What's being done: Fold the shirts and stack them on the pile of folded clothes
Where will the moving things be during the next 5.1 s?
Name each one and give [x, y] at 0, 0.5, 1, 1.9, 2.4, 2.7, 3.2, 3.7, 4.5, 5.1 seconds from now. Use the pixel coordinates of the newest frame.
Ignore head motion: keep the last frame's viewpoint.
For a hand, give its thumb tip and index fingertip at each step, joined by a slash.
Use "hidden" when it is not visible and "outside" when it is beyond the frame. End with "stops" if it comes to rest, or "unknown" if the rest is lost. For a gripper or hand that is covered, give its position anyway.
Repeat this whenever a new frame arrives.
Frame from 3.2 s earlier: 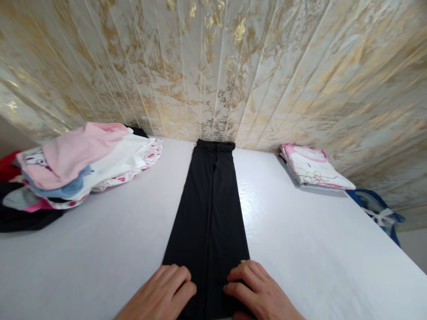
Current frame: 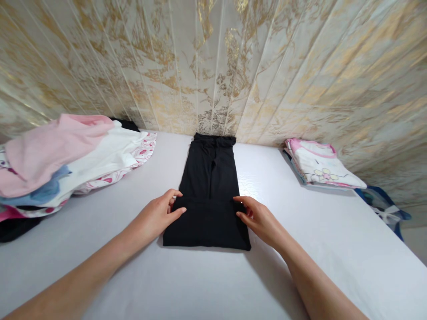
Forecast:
black pants: [209, 194] [209, 193] [211, 193] [210, 191] [214, 226] [211, 228] [211, 228] [211, 228] [213, 255] [216, 246]
left hand: [185, 208]/[183, 199] [182, 198]/[184, 186] [196, 216]/[203, 197] [190, 235]/[200, 237] [212, 245]/[218, 239] [208, 224]/[211, 205] [210, 166]/[211, 155] [200, 163]/[201, 157] [182, 252]/[177, 249] [189, 245]/[176, 246]
right hand: [239, 212]/[233, 200] [242, 205]/[236, 192] [242, 203]/[235, 196] [233, 234]/[221, 233] [228, 238]/[215, 234] [234, 223]/[221, 214] [213, 167]/[215, 155] [230, 167]/[228, 155] [247, 258]/[246, 253] [244, 259]/[240, 254]

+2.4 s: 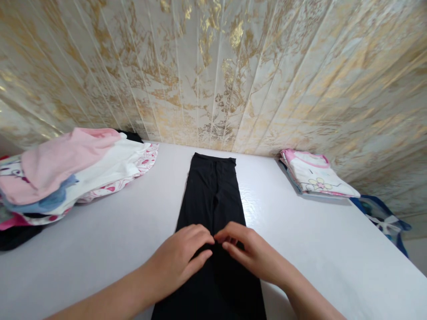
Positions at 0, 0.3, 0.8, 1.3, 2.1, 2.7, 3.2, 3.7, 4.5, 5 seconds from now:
black pants: [211, 231] [209, 232] [209, 232] [209, 232] [210, 260] [213, 252] [212, 250] [212, 250] [212, 226] [213, 224]
left hand: [211, 253]/[216, 247] [206, 232]/[210, 214] [209, 175]/[210, 165] [200, 172]/[201, 166] [180, 260]/[176, 257] [188, 253]/[175, 255] [181, 263]/[181, 254] [186, 263]/[181, 261] [198, 216]/[197, 208] [195, 221]/[211, 213]
right hand: [226, 246]/[213, 242] [232, 231]/[220, 222] [212, 176]/[214, 165] [228, 176]/[226, 165] [245, 268]/[244, 263] [242, 268]/[237, 263] [242, 271]/[236, 265] [239, 266]/[236, 265] [236, 220]/[235, 220] [239, 219]/[234, 219]

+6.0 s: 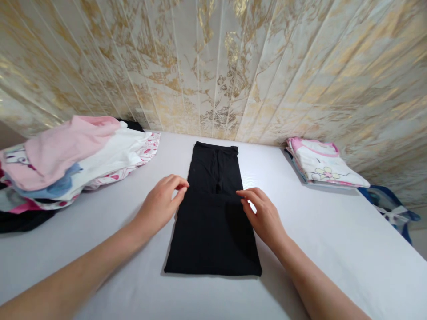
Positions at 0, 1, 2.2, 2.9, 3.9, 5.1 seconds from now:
left hand: [186, 189]/[189, 191] [186, 276]/[196, 259] [184, 205]/[180, 209] [182, 197]/[181, 199] [177, 200]/[177, 204] [211, 239]/[214, 206]
right hand: [244, 201]/[234, 194] [254, 232]/[246, 232] [246, 208]/[249, 212] [253, 206]/[247, 208] [252, 207]/[254, 211] [220, 213]/[218, 191]

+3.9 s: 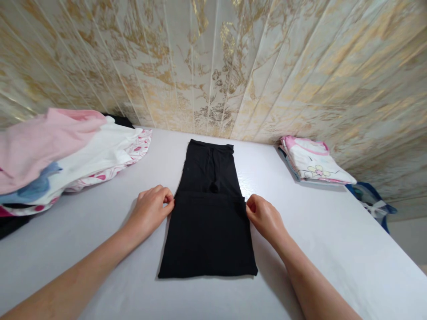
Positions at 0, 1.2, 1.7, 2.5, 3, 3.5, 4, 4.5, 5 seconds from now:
black pants: [209, 210] [208, 210] [208, 210] [209, 210] [209, 212] [208, 221] [207, 194] [206, 184] [208, 182]
left hand: [171, 201]/[170, 205] [207, 240]/[210, 206] [205, 237]/[210, 207] [159, 268]/[182, 261] [164, 266]/[178, 263] unknown
right hand: [248, 206]/[249, 210] [216, 214]/[213, 191] [213, 205]/[211, 185] [262, 265]/[239, 258] [259, 262]/[240, 259] [268, 234]/[262, 239] [231, 172]/[234, 175] [231, 159]/[233, 163] [234, 159]/[233, 160]

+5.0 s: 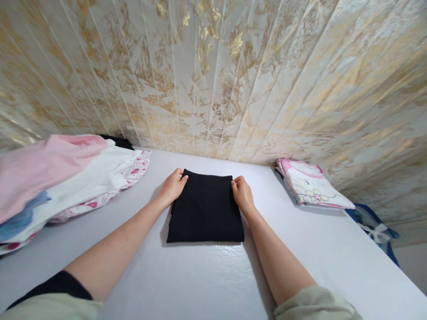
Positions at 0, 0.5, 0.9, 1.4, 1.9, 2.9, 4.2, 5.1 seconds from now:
left hand: [188, 177]/[186, 177] [199, 186]/[200, 178] [181, 176]/[180, 170] [178, 178]/[180, 174] [178, 230]/[164, 239] [174, 225]/[168, 218] [177, 213]/[174, 207] [182, 210]/[175, 211]
right hand: [233, 182]/[232, 183] [221, 187]/[221, 179] [232, 184]/[235, 176] [223, 188]/[225, 178] [233, 190]/[235, 181] [242, 231]/[237, 220] [243, 222]/[239, 215] [237, 212]/[240, 213]

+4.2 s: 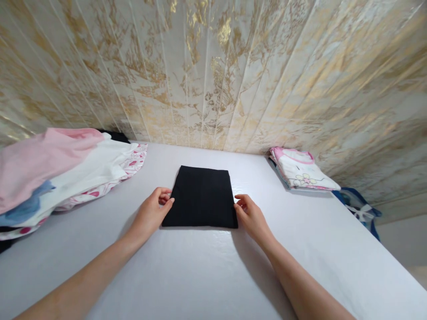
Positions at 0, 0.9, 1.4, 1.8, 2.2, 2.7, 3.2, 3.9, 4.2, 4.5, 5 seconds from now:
left hand: [175, 197]/[172, 193] [179, 194]/[173, 196] [178, 195]/[175, 198] [175, 197]/[172, 200] [176, 198]/[175, 200] [175, 199]/[175, 201] [175, 199]/[175, 199] [176, 196]/[172, 203] stops
right hand: [236, 204]/[234, 199] [231, 195]/[234, 196] [231, 197]/[232, 196] [232, 199]/[231, 193] [230, 201]/[230, 195] [228, 202]/[229, 195] [230, 203]/[230, 195] [232, 199]/[233, 197] [232, 197]/[235, 199] [235, 200]/[235, 201] [235, 204]/[233, 205]

